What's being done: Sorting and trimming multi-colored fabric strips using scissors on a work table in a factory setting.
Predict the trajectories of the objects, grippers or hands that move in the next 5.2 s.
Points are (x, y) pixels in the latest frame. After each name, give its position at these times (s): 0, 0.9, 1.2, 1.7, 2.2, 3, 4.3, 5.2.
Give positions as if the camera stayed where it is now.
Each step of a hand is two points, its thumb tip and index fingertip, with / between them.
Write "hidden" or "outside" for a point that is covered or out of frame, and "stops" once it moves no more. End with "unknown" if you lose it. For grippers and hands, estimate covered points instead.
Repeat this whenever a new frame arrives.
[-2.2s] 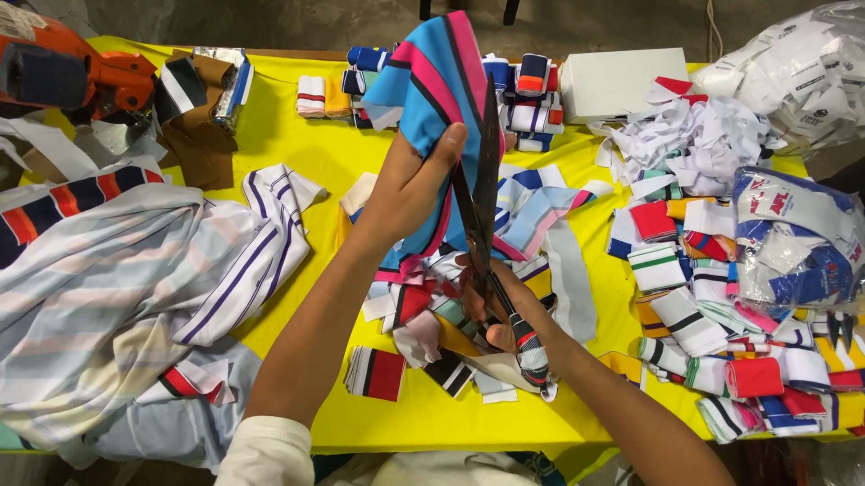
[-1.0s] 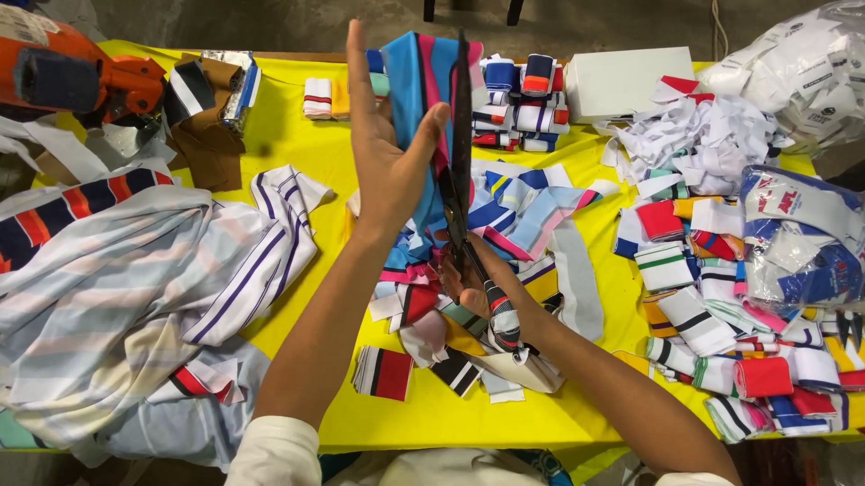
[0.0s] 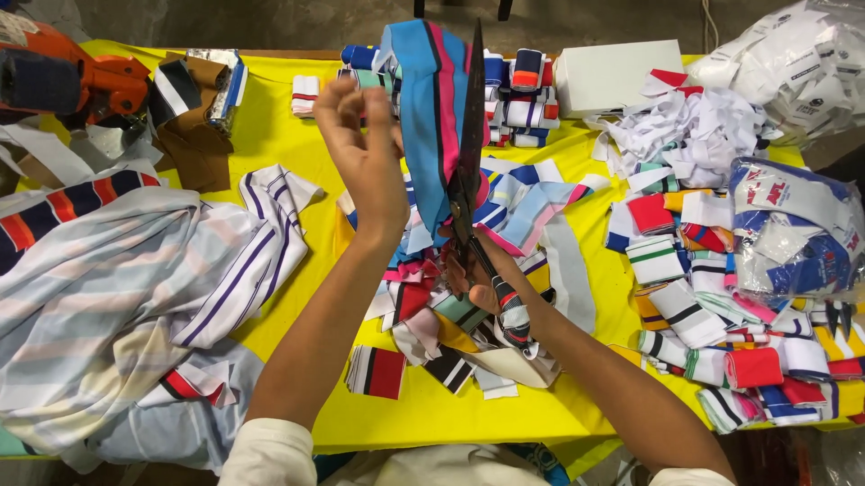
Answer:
large black scissors: (464, 223) (437, 229) (430, 236) (434, 240) (441, 231) (445, 240) (457, 243) (448, 236)
blue fabric strip with pink and black stripes: (430, 135) (402, 161) (396, 165) (376, 141) (393, 154) (392, 120) (421, 114) (409, 122)
left hand: (376, 95)/(357, 84) (400, 87)/(388, 106) (362, 90)/(367, 90) (307, 74)/(330, 81) (352, 70)/(347, 130) (373, 84)/(340, 52) (428, 117)/(391, 74) (373, 100)/(373, 68)
right hand: (472, 297)/(454, 234) (437, 307)/(432, 242) (431, 316)/(430, 247) (435, 323)/(428, 252) (443, 311)/(438, 239) (445, 324)/(434, 258) (444, 253)/(440, 262) (442, 311)/(435, 261)

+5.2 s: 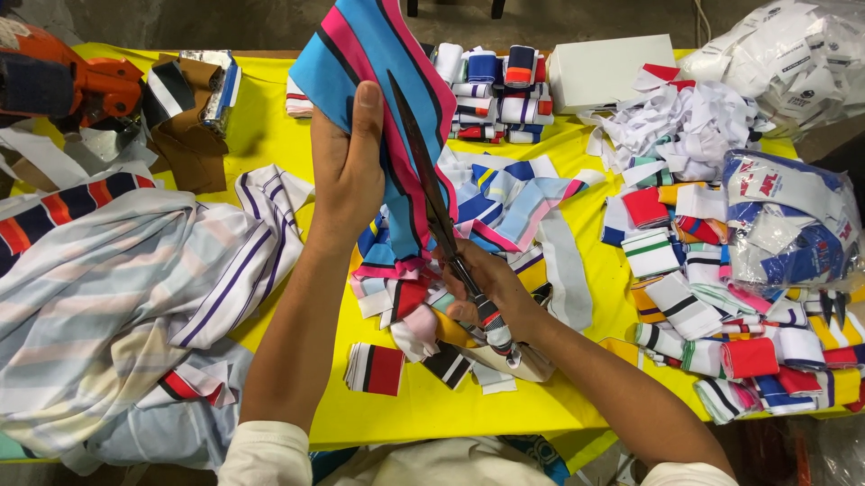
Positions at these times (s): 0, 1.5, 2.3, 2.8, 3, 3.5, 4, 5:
large black scissors: (443, 232) (453, 230) (447, 226) (446, 224) (444, 225) (445, 224) (460, 224) (460, 218)
blue fabric strip with pink and black stripes: (401, 119) (413, 115) (402, 117) (401, 116) (400, 117) (400, 118) (429, 121) (433, 126)
left hand: (365, 97)/(364, 65) (428, 119)/(407, 88) (380, 103)/(392, 90) (375, 104)/(384, 83) (376, 105)/(386, 90) (375, 105)/(379, 82) (412, 119)/(425, 95) (403, 130)/(427, 94)
right hand: (439, 307)/(431, 257) (455, 288)/(448, 263) (438, 305)/(437, 253) (436, 298)/(438, 254) (436, 298)/(440, 253) (436, 294)/(440, 252) (447, 304)/(444, 265) (444, 295)/(447, 254)

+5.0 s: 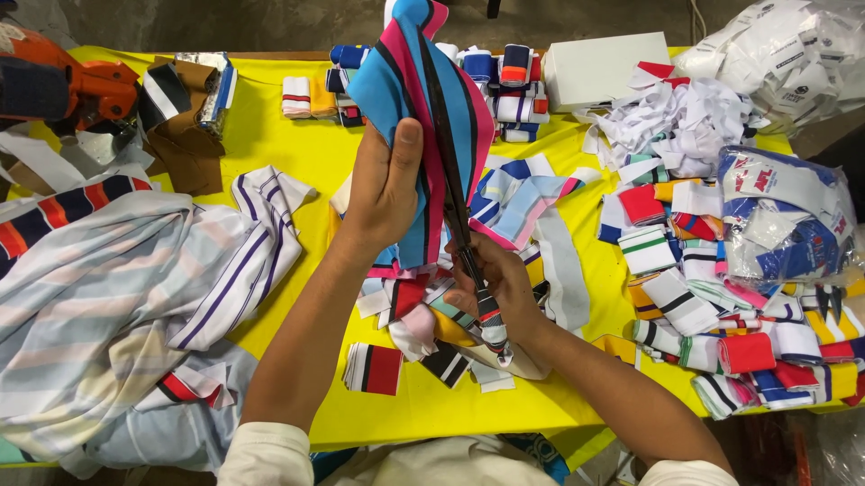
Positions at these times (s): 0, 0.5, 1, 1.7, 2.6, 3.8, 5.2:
large black scissors: (457, 216) (458, 214) (484, 230) (480, 302) stops
blue fabric strip with pink and black stripes: (428, 124) (427, 122) (390, 118) (401, 149) (404, 147) (470, 210) (479, 220)
left hand: (399, 128)/(423, 92) (393, 133)/(402, 84) (326, 72)/(358, 70) (392, 94)/(414, 96) (342, 75)/(364, 95) (503, 193)/(478, 227) (485, 235)/(471, 244)
right hand: (442, 293)/(444, 252) (439, 286)/(443, 247) (496, 314)/(486, 248) (465, 255)/(477, 173) (465, 236)/(507, 236) (503, 201)/(487, 177) (508, 182)/(509, 167)

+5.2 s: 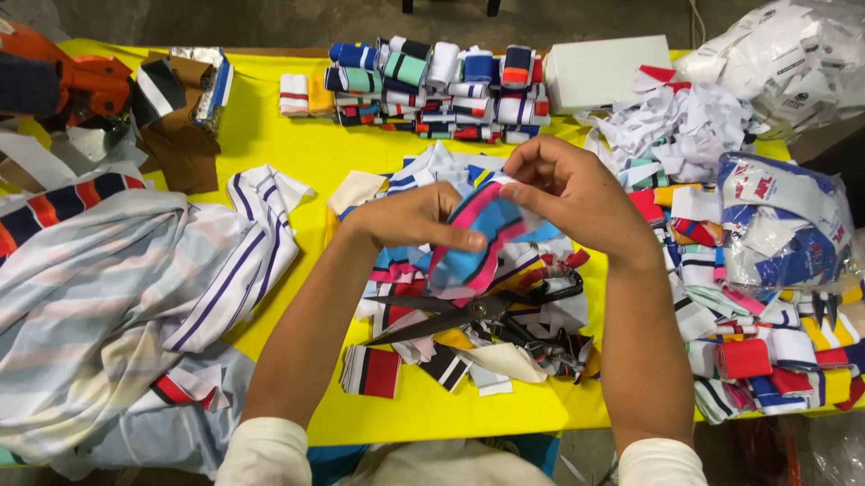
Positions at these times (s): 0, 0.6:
blue fabric strip with pink and black stripes: (480, 229) (376, 141)
left hand: (486, 246)/(472, 254) (350, 90)/(337, 75)
right hand: (509, 192)/(510, 176) (545, 309)/(509, 271)

